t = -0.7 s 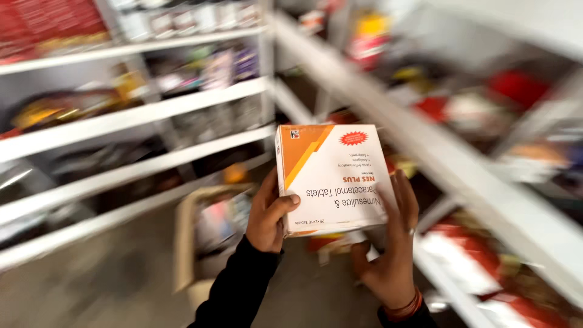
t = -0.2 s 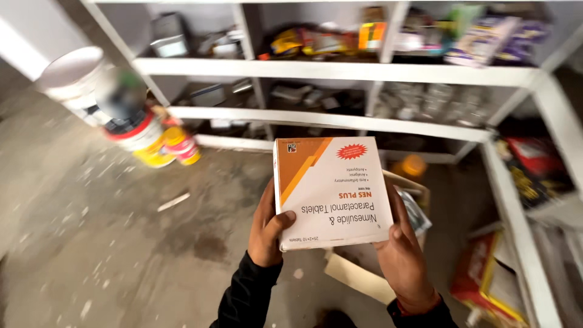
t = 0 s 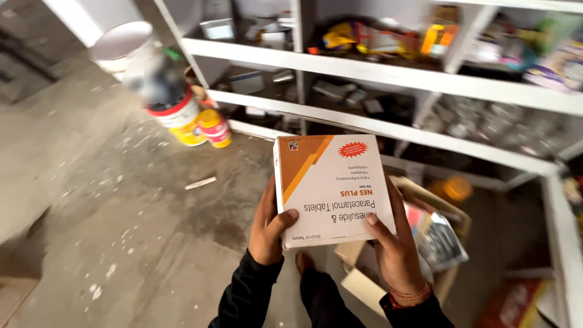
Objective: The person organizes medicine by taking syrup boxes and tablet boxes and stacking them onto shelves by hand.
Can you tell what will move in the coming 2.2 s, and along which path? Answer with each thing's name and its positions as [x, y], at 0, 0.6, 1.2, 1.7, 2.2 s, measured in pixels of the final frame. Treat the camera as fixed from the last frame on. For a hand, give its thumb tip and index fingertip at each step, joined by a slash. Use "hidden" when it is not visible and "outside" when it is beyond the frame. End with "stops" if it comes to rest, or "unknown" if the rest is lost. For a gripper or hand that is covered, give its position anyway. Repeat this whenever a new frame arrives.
white and orange tablet box: [332, 190] [256, 38] outside outside outside
left hand: [292, 217]/[287, 170] [240, 68]/[221, 48] outside outside outside
right hand: [374, 215]/[380, 178] [293, 56]/[305, 33] outside outside outside

